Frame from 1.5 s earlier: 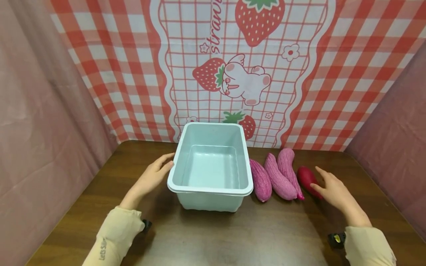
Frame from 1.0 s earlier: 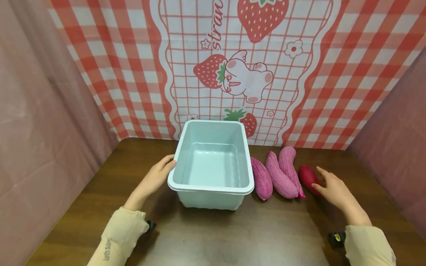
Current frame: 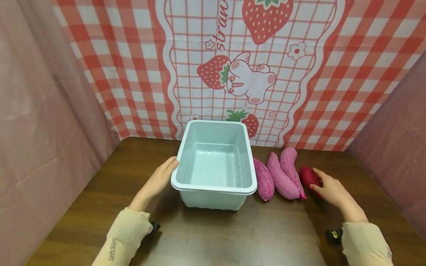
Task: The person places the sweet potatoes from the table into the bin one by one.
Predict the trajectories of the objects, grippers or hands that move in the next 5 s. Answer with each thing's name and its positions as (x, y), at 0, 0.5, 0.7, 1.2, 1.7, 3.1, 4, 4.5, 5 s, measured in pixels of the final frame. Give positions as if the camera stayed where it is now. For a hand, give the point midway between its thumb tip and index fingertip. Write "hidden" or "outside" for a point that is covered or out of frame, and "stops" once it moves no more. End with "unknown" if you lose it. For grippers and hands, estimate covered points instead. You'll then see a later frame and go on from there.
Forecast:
small dark red sweet potato: (311, 179) (310, 178) (309, 178) (309, 178) (310, 177) (310, 171) (304, 161) (298, 159) (288, 158)
right hand: (314, 177) (309, 176) (310, 176) (312, 175) (313, 175) (315, 170) (309, 161) (304, 158) (295, 157)

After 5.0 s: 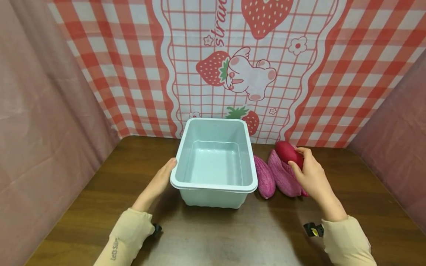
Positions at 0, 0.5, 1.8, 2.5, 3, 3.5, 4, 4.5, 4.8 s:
small dark red sweet potato: (290, 155) (277, 154) (266, 151) (247, 148) (235, 154) (225, 156) (220, 158) (218, 163) (219, 167)
right hand: (296, 155) (285, 154) (272, 150) (251, 149) (238, 155) (227, 156) (222, 157) (220, 161) (220, 165)

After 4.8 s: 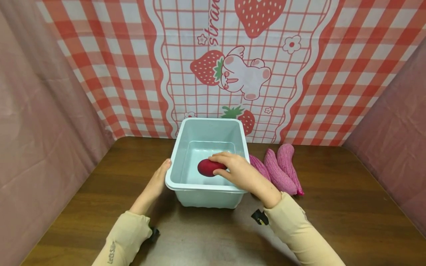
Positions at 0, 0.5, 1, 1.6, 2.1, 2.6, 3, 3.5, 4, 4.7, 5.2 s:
small dark red sweet potato: (212, 168) (214, 173) (215, 174) (222, 184) stops
right hand: (215, 165) (216, 169) (216, 169) (217, 168) (218, 167) (221, 161) (222, 160) (232, 158) (249, 156) (273, 150) (285, 148)

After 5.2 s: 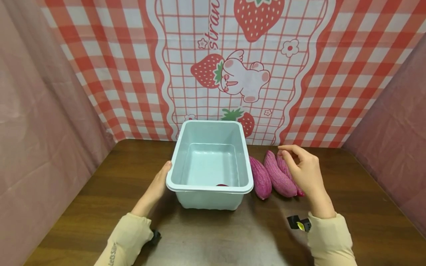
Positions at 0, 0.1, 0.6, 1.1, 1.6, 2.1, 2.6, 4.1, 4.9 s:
right hand: (285, 149) (286, 149) (295, 149) (298, 152) (299, 155) (299, 157) (301, 159) (299, 168) (296, 172)

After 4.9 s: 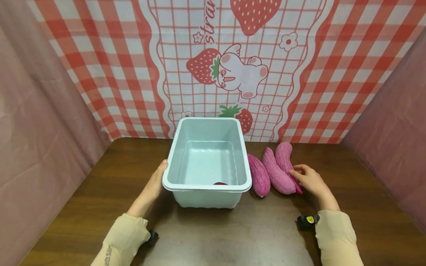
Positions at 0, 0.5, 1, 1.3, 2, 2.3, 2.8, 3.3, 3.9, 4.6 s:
long pink ridged sweet potato: (286, 164) (287, 164) (287, 165) (289, 164) (292, 161) (294, 160) (295, 158) (294, 155) (292, 150) (291, 146)
right hand: (294, 169) (293, 170) (295, 168) (297, 166) (305, 162) (307, 162) (308, 159) (307, 157) (303, 154) (303, 152)

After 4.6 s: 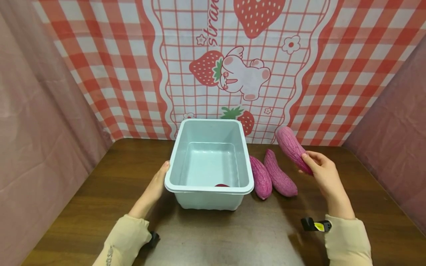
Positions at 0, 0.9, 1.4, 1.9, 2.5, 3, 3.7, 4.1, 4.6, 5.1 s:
long pink ridged sweet potato: (293, 149) (288, 147) (288, 146) (286, 146) (280, 147) (276, 147) (271, 149) (267, 150) (265, 150) (262, 151)
right hand: (305, 154) (301, 153) (301, 153) (299, 152) (294, 153) (291, 154) (286, 156) (283, 156) stops

